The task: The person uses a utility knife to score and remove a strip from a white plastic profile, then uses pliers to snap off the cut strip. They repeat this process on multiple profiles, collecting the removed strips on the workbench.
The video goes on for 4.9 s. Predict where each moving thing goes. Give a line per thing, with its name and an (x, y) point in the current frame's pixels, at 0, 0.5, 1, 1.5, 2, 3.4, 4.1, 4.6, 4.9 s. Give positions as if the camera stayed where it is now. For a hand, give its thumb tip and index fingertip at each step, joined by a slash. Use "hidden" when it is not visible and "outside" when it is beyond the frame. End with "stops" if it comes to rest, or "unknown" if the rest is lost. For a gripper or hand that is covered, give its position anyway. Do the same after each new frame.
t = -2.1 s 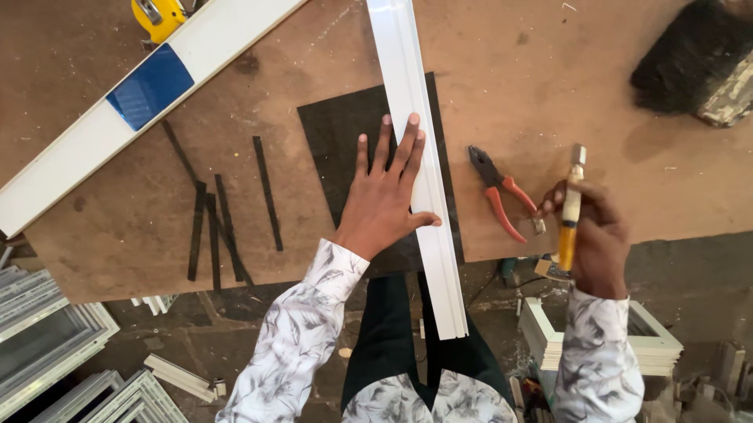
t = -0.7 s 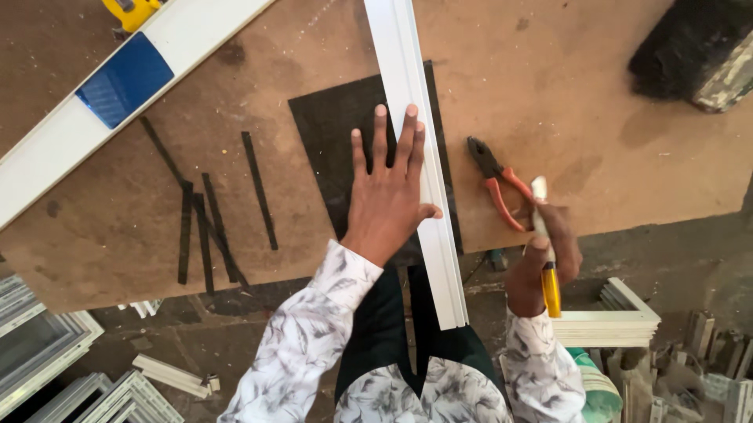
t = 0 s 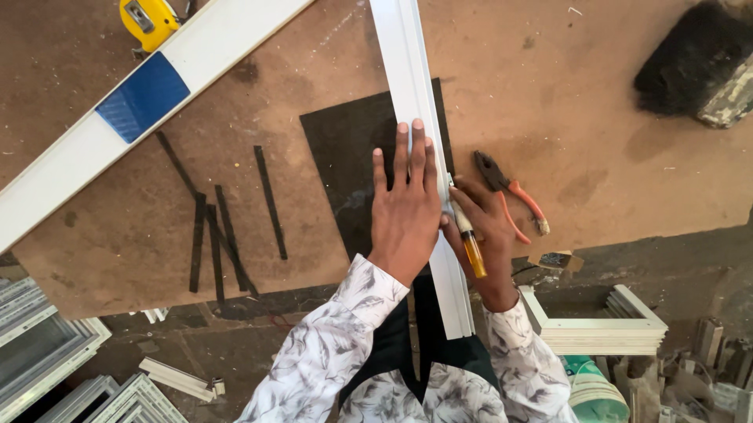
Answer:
white plastic profile: (424, 153) (420, 144) (414, 141) (424, 137) (427, 147) (569, 223) stops
dark glass sheet: (381, 186) (381, 186) (381, 186) (381, 186) (381, 186) (376, 157) (368, 214) (381, 221) (380, 221)
yellow-handled cutter: (465, 229) (450, 160) (438, 129) (453, 141) (481, 299) (477, 168) stops
red-handled pliers: (506, 193) (506, 193) (506, 193) (506, 193) (506, 193) (640, 155) (601, 315) (452, 312) (456, 307)
left hand: (440, 215)/(425, 139) (441, 205)/(431, 137) (432, 214)/(422, 137) (443, 214)/(431, 130) (453, 222)/(431, 137) (427, 167)/(403, 98) (398, 274)/(422, 219) (395, 283)/(447, 256) (399, 280)/(454, 256)
right hand: (445, 218)/(453, 189) (437, 148)/(443, 115) (421, 109)/(425, 77) (436, 117)/(441, 87) (473, 286)/(476, 258) (604, 170)/(667, 163) (583, 350)/(571, 316) (445, 344)/(441, 312) (448, 332)/(456, 297)

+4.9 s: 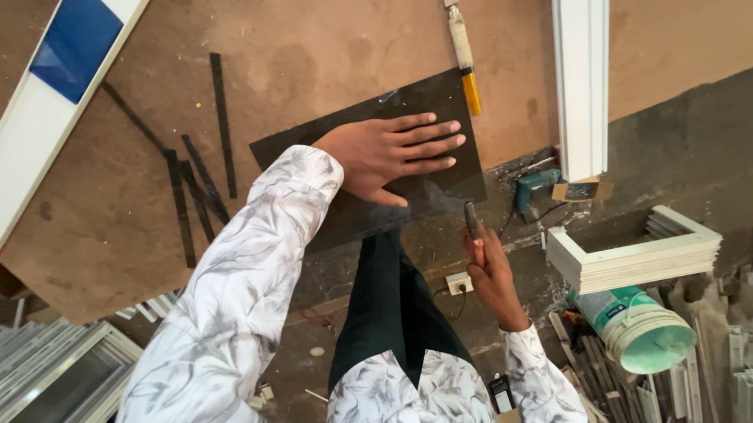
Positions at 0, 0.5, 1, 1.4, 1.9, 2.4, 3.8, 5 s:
white plastic profile: (581, 33) (581, 33) (581, 33) (581, 33) (581, 33) (581, 33) (581, 33) (408, 15)
dark glass sheet: (374, 162) (378, 162) (377, 162) (379, 161) (386, 158) (384, 156) (381, 109) (395, 109)
red-handled pliers: (476, 239) (477, 238) (478, 240) (466, 247) (321, 332) hidden (551, 24) outside
long thin dark glass strip: hidden hidden hidden (396, 225) (317, 283) (206, 142) stops
left hand: (401, 205)/(456, 157) (403, 206)/(457, 158) (405, 208)/(459, 160) (399, 205)/(455, 160) (399, 209)/(453, 159) (399, 207)/(456, 158) (416, 135)/(454, 72) (438, 94)/(414, 22)
right hand: (473, 268)/(474, 225) (474, 260)/(474, 221) (473, 256)/(471, 223) (459, 260)/(457, 246) (314, 364)/(315, 336) (231, 373)/(219, 356) (572, 46)/(601, 10) (462, 162)/(484, 136)

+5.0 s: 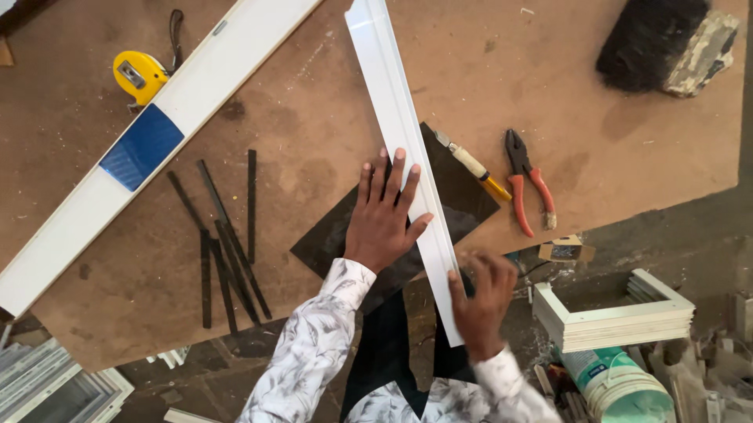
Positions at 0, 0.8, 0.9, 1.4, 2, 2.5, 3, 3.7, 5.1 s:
white plastic profile: (412, 170) (428, 162) (433, 163) (438, 152) (438, 141) stops
dark glass sheet: (398, 220) (381, 203) stops
yellow-handled cutter: (473, 166) (536, 182) (533, 209) (587, 198) (510, 252) (503, 261) (550, 250) (522, 260) (474, 181)
left hand: (433, 215)/(416, 164) (462, 214)/(437, 167) (471, 213)/(443, 168) (476, 226)/(445, 142) (478, 228)/(447, 144) (479, 225)/(447, 145) (479, 227)/(447, 146) (479, 227)/(448, 145) (471, 214)/(448, 143)
right hand: (451, 268)/(469, 252) (565, 190)/(535, 163) (519, 209)/(529, 186) (559, 186)/(560, 161) (490, 230)/(495, 205) (490, 244)/(492, 212) (545, 239)/(541, 211) (513, 242)/(510, 217) (463, 163)/(462, 128)

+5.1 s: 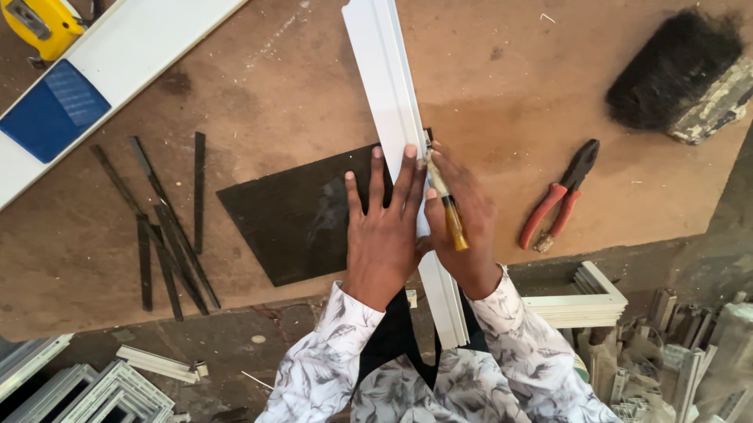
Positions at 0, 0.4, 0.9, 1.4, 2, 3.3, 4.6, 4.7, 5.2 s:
white plastic profile: (408, 159) (408, 159) (408, 166) (410, 168) (428, 169) (369, 209) (427, 165) stops
dark glass sheet: (341, 209) (341, 209) (341, 209) (341, 209) (347, 205) (393, 188) (386, 182) stops
yellow-handled cutter: (444, 196) (444, 198) (456, 231) (467, 297) (559, 321) (501, 300) (531, 294) (520, 297) (494, 313)
left hand: (434, 237)/(420, 161) (435, 239)/(420, 161) (436, 242)/(421, 160) (446, 247)/(421, 160) (442, 261)/(442, 169) (391, 268)/(376, 205) (459, 260)/(438, 179) (459, 260)/(439, 179) (469, 264)/(441, 175)
right hand: (432, 193)/(436, 155) (433, 193)/(439, 156) (446, 227)/(445, 192) (461, 292)/(461, 263) (567, 335)/(564, 290) (512, 333)/(485, 269) (556, 311)/(517, 282) (532, 316)/(503, 286) (483, 311)/(479, 295)

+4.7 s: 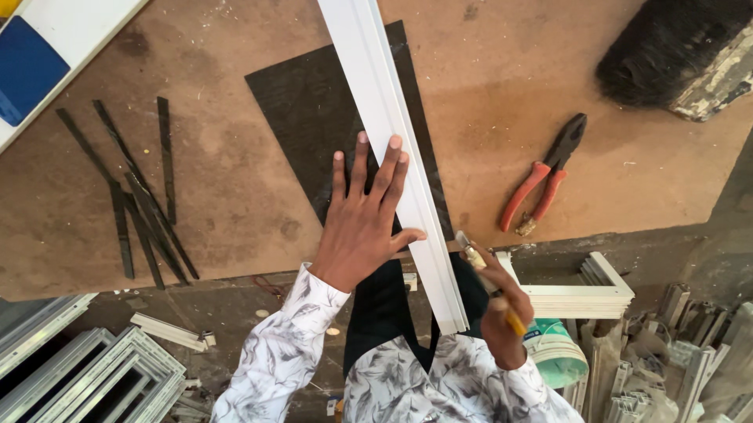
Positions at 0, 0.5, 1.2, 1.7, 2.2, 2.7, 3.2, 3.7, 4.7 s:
white plastic profile: (393, 139) (393, 138) (395, 138) (393, 138) (394, 137) (395, 139) (398, 144) (400, 143) (399, 158)
yellow-handled cutter: (489, 282) (462, 296) (464, 297) (465, 297) (468, 298) (437, 173) (412, 86) (414, 96) (458, 285)
right hand: (498, 302)/(475, 270) (451, 294)/(447, 277) (454, 292)/(457, 262) (455, 293)/(458, 264) (458, 294)/(459, 265) (423, 167)/(426, 133) (395, 80)/(404, 37) (399, 88)/(405, 44) (449, 274)/(447, 246)

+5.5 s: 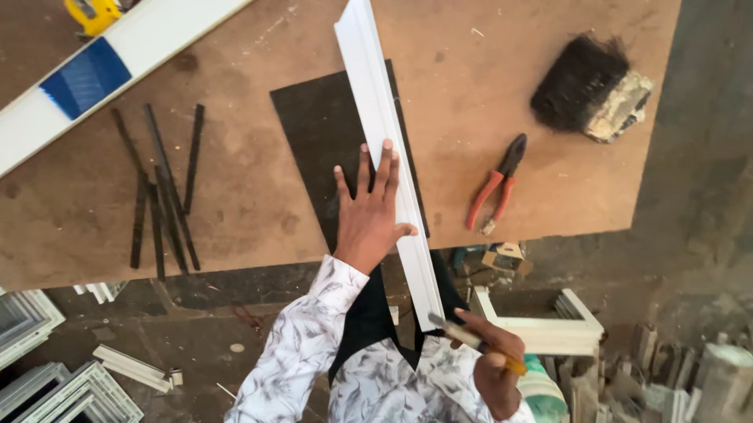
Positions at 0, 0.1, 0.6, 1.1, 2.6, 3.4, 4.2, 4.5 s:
white plastic profile: (391, 168) (390, 166) (429, 141) (491, 109) (423, 141) stops
dark glass sheet: (353, 167) (353, 167) (351, 161) (364, 176) (368, 183) stops
yellow-handled cutter: (476, 343) (454, 314) (485, 235) (542, 216) (489, 246) (469, 243) (505, 255) (482, 259)
left hand: (413, 236)/(393, 155) (415, 234)/(392, 156) (389, 153)/(331, 120) (389, 208)/(412, 151) (456, 222)/(437, 137) stops
right hand: (490, 347)/(462, 309) (447, 332)/(440, 296) (464, 237)/(476, 230) (508, 219)/(531, 213) (478, 246)/(487, 221) (445, 264)/(457, 226) (499, 271)/(497, 236) (473, 259)/(484, 235)

